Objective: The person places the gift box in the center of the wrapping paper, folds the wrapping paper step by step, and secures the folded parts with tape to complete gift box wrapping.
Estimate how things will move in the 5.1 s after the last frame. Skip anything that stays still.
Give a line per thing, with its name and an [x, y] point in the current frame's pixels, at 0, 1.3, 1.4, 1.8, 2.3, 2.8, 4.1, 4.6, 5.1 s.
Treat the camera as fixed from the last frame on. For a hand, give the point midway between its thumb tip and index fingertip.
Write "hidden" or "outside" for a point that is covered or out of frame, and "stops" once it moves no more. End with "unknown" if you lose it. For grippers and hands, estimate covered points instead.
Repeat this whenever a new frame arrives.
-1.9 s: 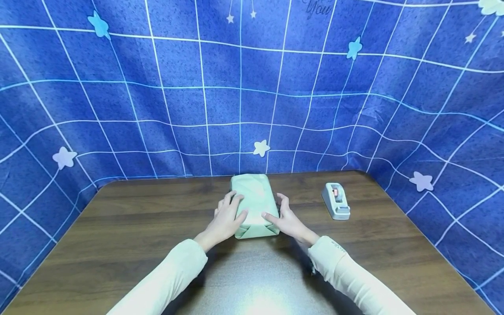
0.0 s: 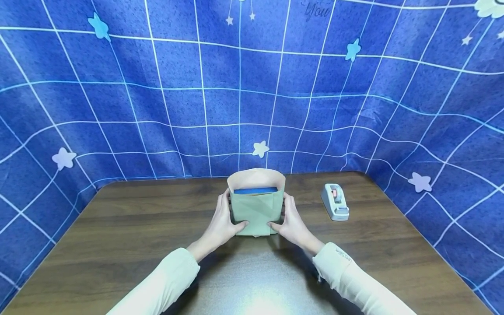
left hand: [234, 204] [235, 187] stops
right hand: [267, 207] [267, 189] [267, 189] [268, 188] [268, 187] [268, 187] [267, 188] [269, 188] [264, 191]

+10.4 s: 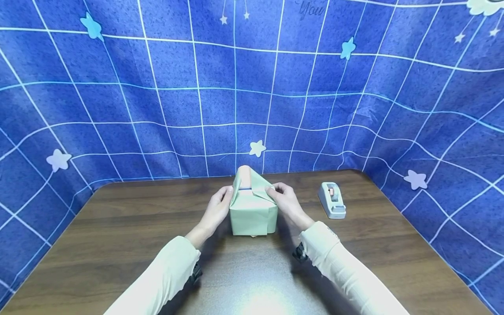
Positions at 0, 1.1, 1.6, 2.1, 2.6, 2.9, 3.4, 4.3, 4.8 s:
left hand: [228, 188] [239, 191] [242, 190] [242, 190] [238, 188] [236, 188] [234, 186] [234, 191] [237, 195]

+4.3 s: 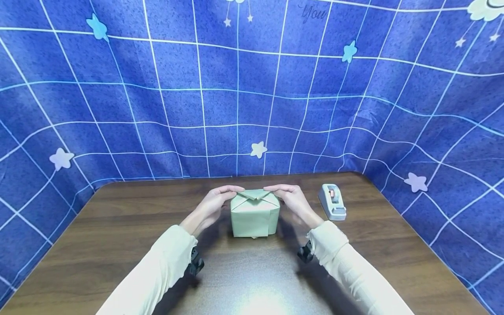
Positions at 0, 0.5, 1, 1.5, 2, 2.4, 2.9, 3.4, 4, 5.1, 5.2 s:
left hand: [236, 191] [239, 195] [241, 199] [243, 208] stops
right hand: [264, 189] [261, 191] [260, 190] [269, 189] [319, 192] [333, 206] [332, 208] [332, 207] [334, 203] [336, 211] [337, 213]

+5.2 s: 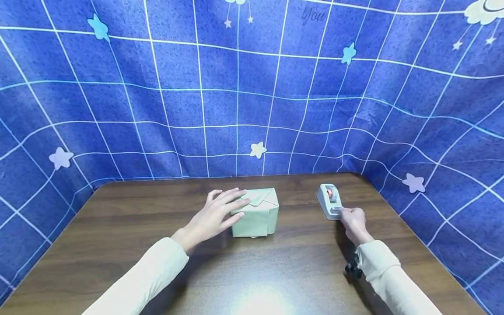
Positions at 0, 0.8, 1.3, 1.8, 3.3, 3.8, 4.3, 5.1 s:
piece of clear tape: [339, 208] [339, 212] [341, 215] [331, 196] [266, 199] [257, 206] [255, 205] [255, 203]
right hand: [335, 213] [335, 216] [338, 219] [327, 197] [265, 198] [254, 208] [252, 205] [251, 203]

